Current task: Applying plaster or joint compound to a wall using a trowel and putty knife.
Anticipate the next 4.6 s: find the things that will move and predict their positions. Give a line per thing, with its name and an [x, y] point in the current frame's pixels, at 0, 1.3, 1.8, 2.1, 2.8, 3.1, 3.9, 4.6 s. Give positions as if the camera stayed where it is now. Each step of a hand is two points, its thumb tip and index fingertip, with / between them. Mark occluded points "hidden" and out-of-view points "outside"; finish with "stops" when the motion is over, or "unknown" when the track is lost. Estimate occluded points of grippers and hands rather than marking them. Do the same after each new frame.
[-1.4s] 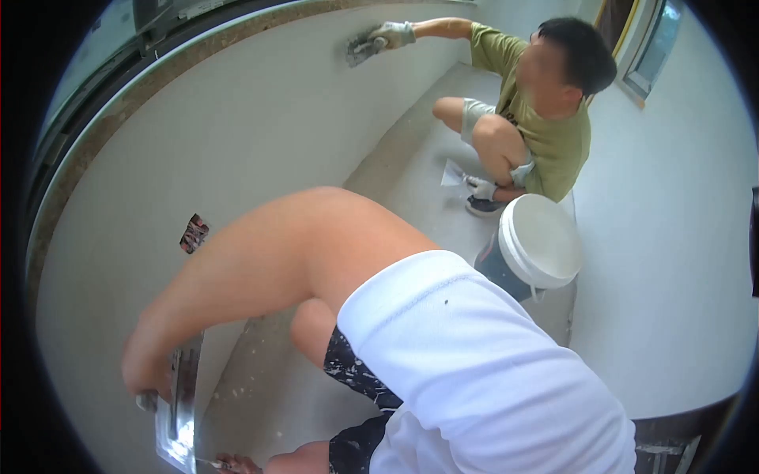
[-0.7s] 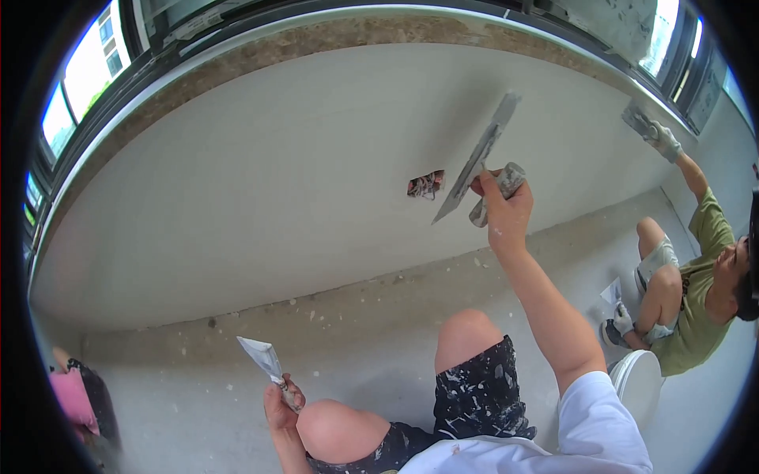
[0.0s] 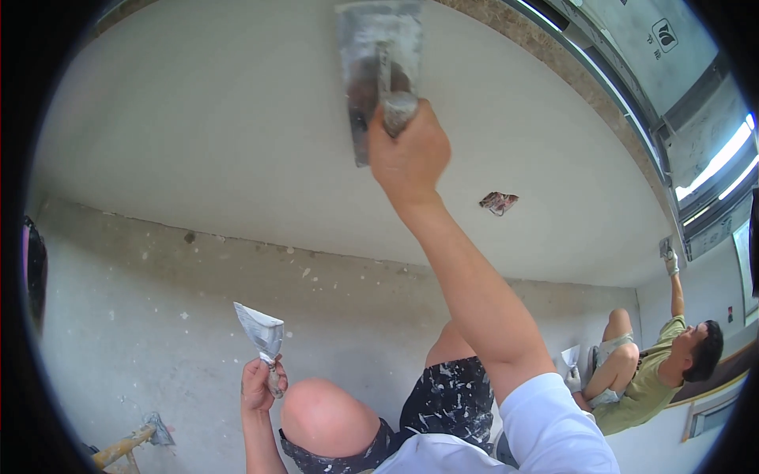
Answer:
rectangular steel plastering trowel: [379, 77] [408, 75] [416, 54] [544, 125] [564, 223] [498, 265] [556, 159] [409, 91]
wide triangular putty knife: [263, 338] [282, 343] [282, 340] [289, 336] [363, 276] [423, 252] [290, 290] [277, 307]
left hand: [264, 363]/[279, 360] [276, 366]/[287, 368] [280, 363]/[289, 364] [284, 356]/[293, 356] [344, 296]/[350, 304] [406, 277]/[414, 287] [279, 316]/[297, 319] [270, 333]/[285, 336]
right hand: [380, 110]/[401, 113] [410, 110]/[447, 105] [391, 80]/[440, 82] [544, 145]/[571, 148] [574, 238]/[579, 241] [514, 273]/[516, 263] [557, 175]/[558, 177] [401, 113]/[417, 122]

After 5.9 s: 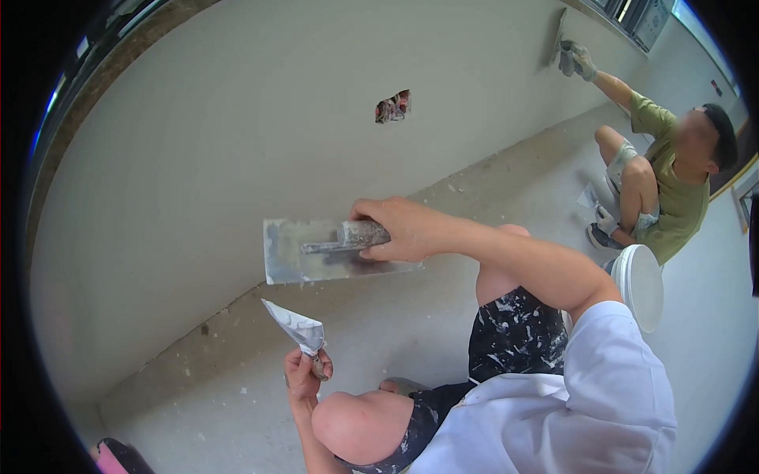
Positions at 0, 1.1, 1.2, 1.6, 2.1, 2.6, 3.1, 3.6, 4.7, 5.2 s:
rectangular steel plastering trowel: [338, 249] [631, 336] [630, 348] [652, 338] [675, 275] [550, 191] [449, 190] [445, 231] [511, 180] [515, 138]
wide triangular putty knife: [302, 333] [318, 252] [327, 246] [351, 242] [410, 259] [428, 228] [419, 226] [411, 217] [273, 298] [258, 405]
left hand: [303, 356]/[320, 350] [311, 265]/[316, 268] [322, 258]/[327, 264] [342, 253]/[348, 265] [388, 274]/[394, 281] [409, 250]/[415, 260] [408, 249]/[415, 260] [402, 247]/[403, 250] [272, 321]/[268, 320] [269, 394]/[266, 396]
right hand: [366, 255]/[362, 229] [628, 324]/[635, 328] [625, 334]/[633, 340] [652, 331]/[662, 328] [681, 294]/[685, 291] [564, 185]/[550, 174] [443, 199]/[436, 191] [438, 223]/[435, 228] [510, 183]/[503, 178] [514, 145]/[513, 145]

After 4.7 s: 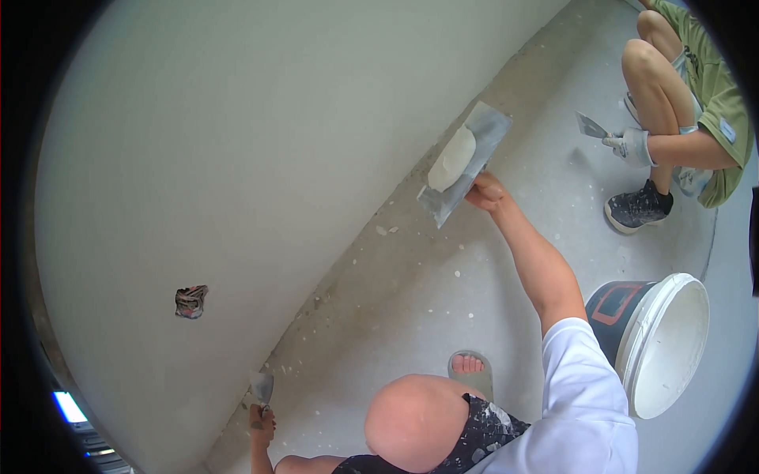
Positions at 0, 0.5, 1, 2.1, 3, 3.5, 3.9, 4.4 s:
rectangular steel plastering trowel: [465, 164] [454, 89] [337, 214] [234, 437] [259, 429] [262, 427] [268, 439] [255, 456]
wide triangular putty knife: [261, 391] [289, 469] [309, 466] outside [282, 473] [273, 462] [266, 454] [251, 455]
left hand: [268, 411]/[265, 411] [294, 458]/[293, 460] outside outside outside [288, 470]/[292, 465] [280, 462]/[285, 456] [268, 464]/[270, 461]
right hand: [464, 173]/[453, 161] [455, 102]/[456, 99] [341, 242]/[345, 234] [242, 437]/[239, 428] [271, 428]/[261, 425] [277, 427]/[266, 426] [279, 437]/[266, 439] [278, 473]/[270, 459]

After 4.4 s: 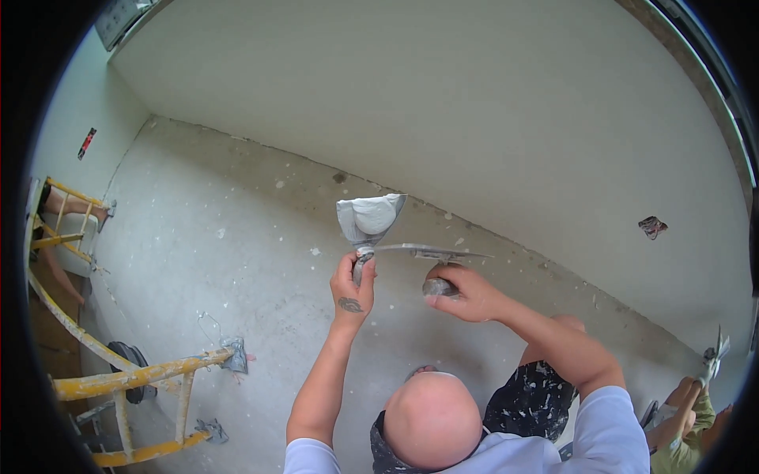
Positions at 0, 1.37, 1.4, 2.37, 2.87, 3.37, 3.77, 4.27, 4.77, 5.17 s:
rectangular steel plastering trowel: [434, 254] [609, 321] [612, 320] [624, 296] [657, 286] [610, 289] [633, 279] [594, 281] [600, 279] [571, 269]
wide triangular putty knife: [368, 228] [390, 248] [389, 249] [347, 269] [365, 258] [353, 268] [362, 264] [361, 270] [374, 269] [367, 275]
left hand: [369, 261]/[364, 259] [392, 271]/[386, 270] [390, 274]/[384, 273] [344, 289]/[337, 290] [355, 289]/[349, 290] [353, 291]/[348, 293] [364, 289]/[359, 291] [362, 297]/[358, 299] [374, 293]/[370, 295] [369, 300]/[366, 302]
right hand: [429, 301]/[427, 277] [593, 326]/[601, 314] [598, 325]/[605, 314] [618, 304]/[623, 293] [645, 298]/[650, 289] [603, 299]/[609, 289] [624, 293]/[629, 284] [584, 292]/[590, 280] [590, 289]/[597, 276] [560, 283]/[568, 270]

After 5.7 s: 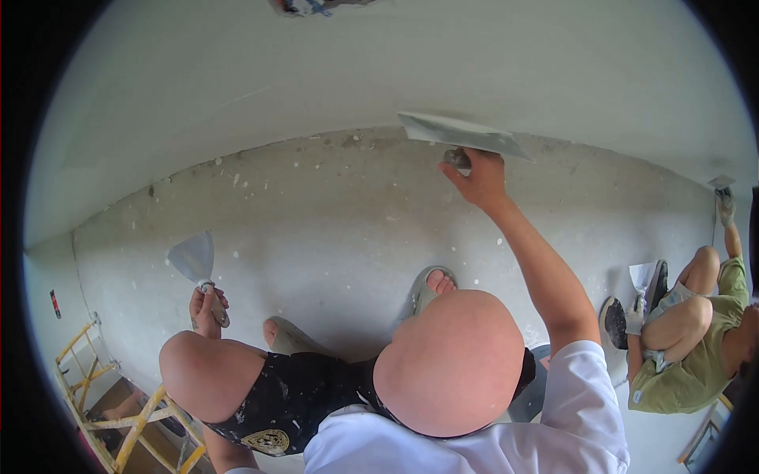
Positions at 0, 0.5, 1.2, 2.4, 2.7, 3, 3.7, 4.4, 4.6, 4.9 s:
rectangular steel plastering trowel: [463, 135] [414, 127] [363, 130] [285, 135] [271, 141] [240, 116] [227, 106] [177, 264] [193, 261] [232, 280]
wide triangular putty knife: [196, 263] [193, 274] [177, 284] [166, 298] [167, 308] [170, 311] [203, 292] [195, 301] [170, 289] [184, 282]
left hand: [210, 287]/[212, 285] [207, 297]/[210, 293] [194, 304]/[197, 299] [183, 315]/[188, 307] [182, 325]/[187, 318] [186, 330]/[191, 322] [217, 317]/[229, 313] [202, 332]/[215, 326] [184, 319]/[196, 313] [200, 309]/[195, 302]
right hand: [444, 165]/[456, 149] [403, 159]/[412, 133] [352, 162]/[360, 134] [271, 174]/[286, 140] [258, 174]/[273, 143] [232, 160]/[250, 123] [213, 79]/[227, 73] [182, 277]/[184, 257] [188, 246]/[212, 262] [256, 318]/[246, 292]

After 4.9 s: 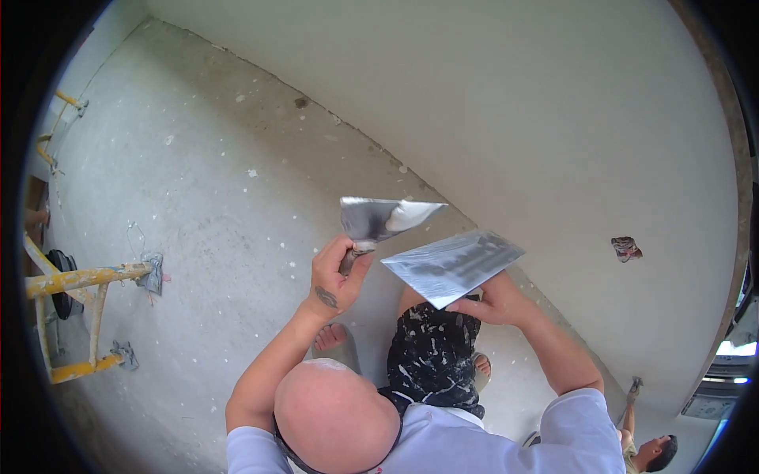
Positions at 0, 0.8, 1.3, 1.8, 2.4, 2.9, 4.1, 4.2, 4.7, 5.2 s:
rectangular steel plastering trowel: [453, 265] [430, 185] [430, 172] [423, 155] [504, 197] [506, 287] [511, 306] [518, 308] [591, 300] [557, 252]
wide triangular putty knife: [377, 224] [348, 266] [347, 264] [335, 274] [422, 260] [349, 193] [507, 274] [488, 258] [449, 221] [398, 208]
left hand: [368, 258]/[365, 248] [349, 297]/[347, 296] [347, 296]/[347, 295] [337, 306]/[340, 307] [393, 276]/[395, 285] [343, 212]/[359, 220] [489, 245]/[512, 248] [470, 236]/[491, 235] [434, 219]/[439, 212] [379, 221]/[379, 213]
right hand: [459, 304]/[453, 282] [413, 203]/[425, 184] [409, 193]/[420, 168] [403, 171]/[415, 151] [488, 213]/[488, 206] [506, 300]/[508, 302] [529, 302]/[525, 290] [531, 305]/[528, 293] [585, 305]/[584, 306] [547, 255]/[547, 259]

